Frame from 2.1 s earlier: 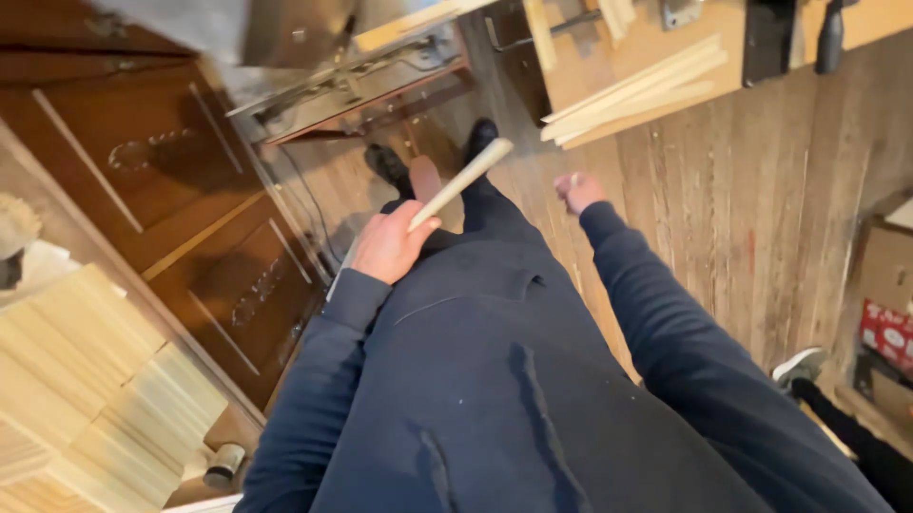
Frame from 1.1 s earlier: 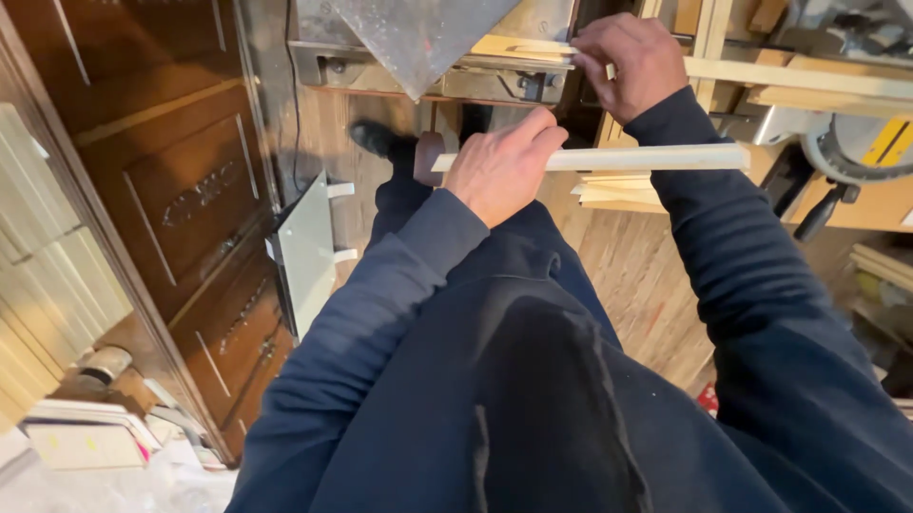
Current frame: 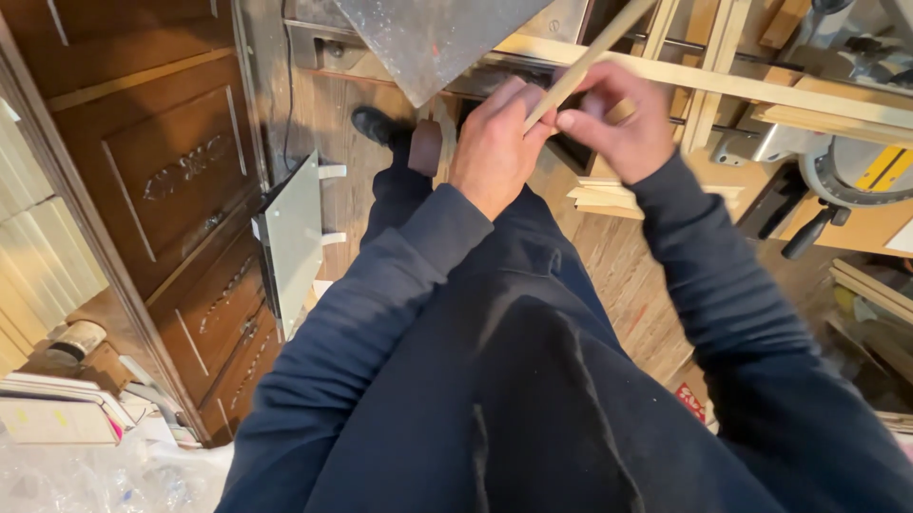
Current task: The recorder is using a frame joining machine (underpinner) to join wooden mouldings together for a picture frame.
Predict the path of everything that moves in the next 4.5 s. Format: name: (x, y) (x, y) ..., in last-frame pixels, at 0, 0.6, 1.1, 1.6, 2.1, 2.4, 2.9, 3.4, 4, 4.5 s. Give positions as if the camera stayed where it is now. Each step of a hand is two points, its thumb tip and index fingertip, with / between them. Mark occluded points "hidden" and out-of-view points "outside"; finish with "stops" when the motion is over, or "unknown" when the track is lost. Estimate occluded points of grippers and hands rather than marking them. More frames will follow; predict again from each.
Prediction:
short wooden moulding: (578, 71) (595, 159) (580, 103) (570, 76) (573, 73) (577, 77) (577, 83) (583, 81) (580, 74) (582, 73)
long wooden moulding: (720, 83) (724, 83) (735, 85) (737, 85) (733, 88) (736, 88) (736, 90) (735, 88) (744, 87) (782, 98)
left hand: (546, 124)/(548, 112) (537, 155)/(545, 141) (531, 102)/(544, 69) (533, 74)/(541, 29) (534, 79)/(539, 42) (526, 89)/(536, 54) (519, 88)/(521, 63) (494, 77)/(495, 53) (549, 85)/(548, 77) (542, 94)/(544, 73)
right hand: (564, 118)/(569, 87) (533, 37)/(537, 21) (630, 28)/(623, 17) (628, 64)/(614, 34) (636, 67)/(643, 71) (633, 68)/(641, 67) (631, 73)/(640, 65) (633, 72)/(637, 56) (613, 70)/(607, 67) (612, 66)/(602, 80)

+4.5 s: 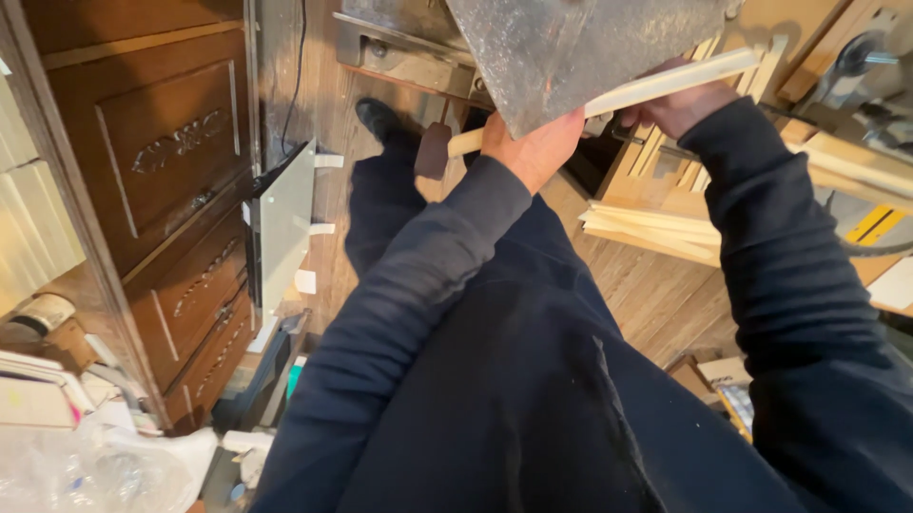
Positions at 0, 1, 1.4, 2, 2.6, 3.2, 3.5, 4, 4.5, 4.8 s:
short wooden moulding: (605, 101) (608, 98) (611, 100) (607, 98) (606, 96) (602, 104) (599, 91) (556, 200) (173, 153) (216, 214)
long wooden moulding: (792, 148) (817, 151) (823, 153) (819, 151) (817, 151) (815, 161) (812, 156) (734, 229) (598, 246) (488, 262)
small wooden offcut: hidden hidden hidden hidden hidden hidden hidden hidden (557, 238) (466, 243)
left hand: (564, 117)/(567, 96) (569, 110)/(572, 99) (570, 108)/(570, 95) (568, 104)/(568, 88) (569, 101)/(567, 82) (565, 104)/(563, 82) (563, 97)/(559, 81) (524, 187)/(518, 194) (175, 181)/(165, 183) (201, 220)/(186, 184)
right hand: (633, 96)/(620, 108) (611, 92)/(610, 105) (611, 90)/(616, 102) (610, 87)/(617, 101) (610, 87)/(618, 102) (610, 91)/(613, 103) (615, 93)/(609, 99) (622, 201)/(618, 192) (541, 240)/(544, 227) (452, 236)/(462, 226)

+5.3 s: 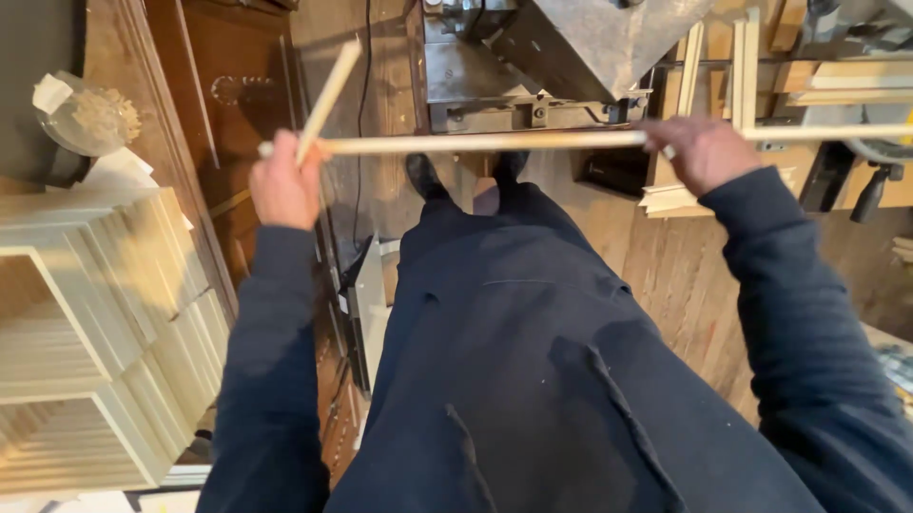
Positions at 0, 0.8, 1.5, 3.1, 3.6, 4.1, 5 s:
short wooden moulding: (320, 114) (321, 100) (437, 113) (419, 68) (438, 67) (415, 66) (416, 67)
long wooden moulding: (628, 138) (609, 70) (579, 63) (582, 67) (522, 72) (487, 68) (486, 71)
small wooden offcut: (668, 151) (645, 84) (658, 82) (497, 109) (494, 90) stops
short pencil: (267, 148) (379, 163) hidden hidden (275, 140) (314, 90) (322, 89)
left hand: (324, 146)/(310, 149) (362, 124)/(372, 115) (396, 145)/(398, 138) unknown
right hand: (664, 150)/(635, 129) (637, 84)/(637, 80) (655, 73)/(642, 67) (495, 109)/(491, 74) (495, 85)/(483, 72) (487, 84)/(477, 75) (484, 79)/(471, 71)

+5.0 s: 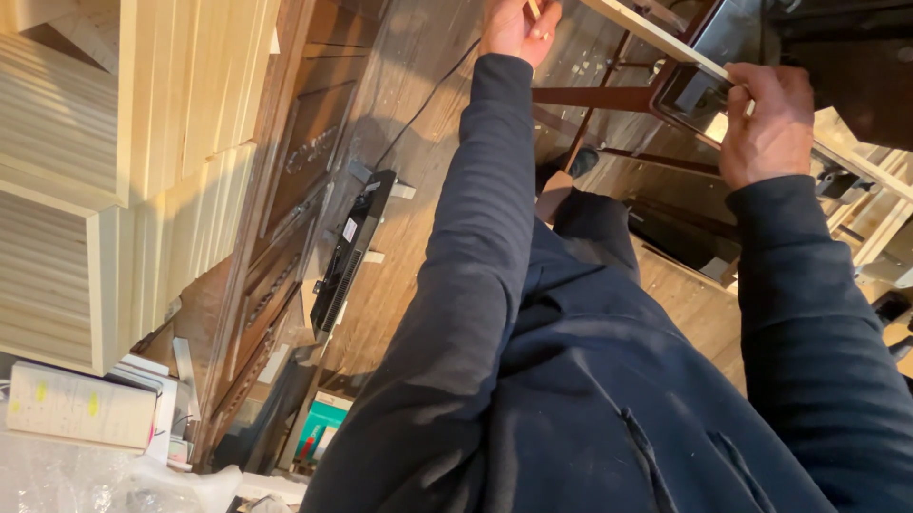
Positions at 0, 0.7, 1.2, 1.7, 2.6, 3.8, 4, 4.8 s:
short wooden moulding: (673, 47) (676, 43) (694, 50) (693, 53) (683, 14) (703, 44) (701, 42) (696, 41)
long wooden moulding: (756, 93) (753, 82) (768, 89) (796, 105) (810, 96) (816, 110) (818, 110) (778, 115)
small wooden offcut: (749, 108) (747, 103) (755, 102) (752, 115) (784, 113) (792, 197) (793, 209) (886, 226)
short pencil: (535, 11) (531, 8) (525, 6) (481, 166) hidden hidden hidden hidden
left hand: outside/(524, 0) outside/(523, 1) outside (486, 146)/(492, 141) (761, 45)/(767, 29) (747, 73)/(751, 57) (748, 71)/(750, 57) (737, 68)/(744, 56)
right hand: (746, 99)/(737, 85) (744, 95)/(738, 80) (750, 96)/(751, 66) (762, 111)/(763, 83) (785, 119)/(806, 94) (878, 217)/(887, 204) (801, 179)/(781, 183) (891, 204)/(875, 181)

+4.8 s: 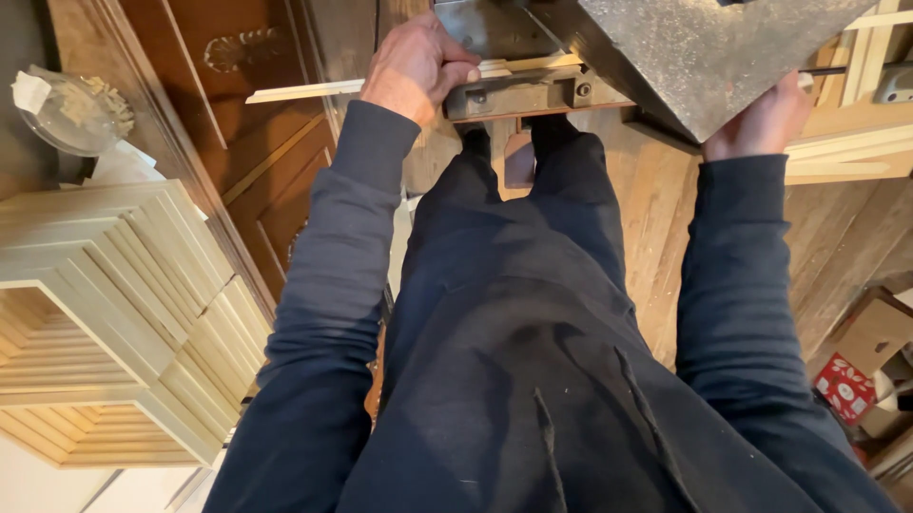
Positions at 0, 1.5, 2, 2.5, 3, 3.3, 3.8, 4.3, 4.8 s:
long wooden moulding: (571, 60) (557, 63) (554, 64) (543, 66) (763, 45) (782, 44) (762, 46) stops
small wooden offcut: (805, 80) (820, 56) (786, 58) (781, 66) (779, 71) (781, 71) (790, 64) hidden hidden
left hand: (471, 71)/(470, 57) (508, 66)/(505, 55) (509, 67)/(507, 56) (513, 64)/(510, 56) (510, 72)/(507, 58) (508, 71)/(509, 58) (507, 72)/(507, 60) stops
right hand: (792, 56)/(771, 32) (796, 37)/(773, 16) (767, 41)/(749, 30) (780, 41)/(748, 38) (776, 39)/(745, 39) (776, 39)/(748, 46) (776, 79)/(773, 70) (652, 58)/(655, 42) (649, 75)/(650, 48)

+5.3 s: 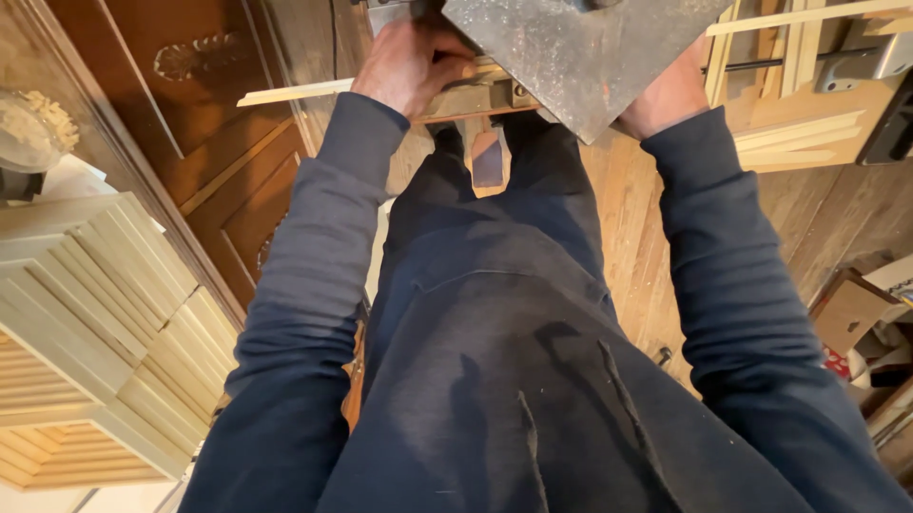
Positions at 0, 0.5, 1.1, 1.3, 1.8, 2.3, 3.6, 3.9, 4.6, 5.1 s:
short wooden moulding: (377, 84) (371, 81) (373, 78) (373, 78) (369, 65) (350, 82) (356, 81) stops
long wooden moulding: (716, 30) (713, 24) (717, 28) (705, 32) (503, 39) (474, 56) (467, 63) (476, 67) (481, 65) (483, 60)
left hand: (467, 65)/(466, 54) (465, 63)/(463, 50) (465, 59)/(467, 47) (467, 60)/(463, 47) (474, 48)/(459, 35) (470, 58)/(464, 42) (463, 59)/(461, 36) (475, 59)/(469, 41) stops
right hand: (592, 73)/(595, 41) (589, 77)/(597, 45) (590, 76)/(593, 41) (595, 64)/(596, 31) (599, 56)/(603, 33) (600, 61)/(604, 38) (607, 54)/(618, 36) (607, 50)/(616, 45) (607, 50)/(617, 44) (611, 50)/(612, 39)

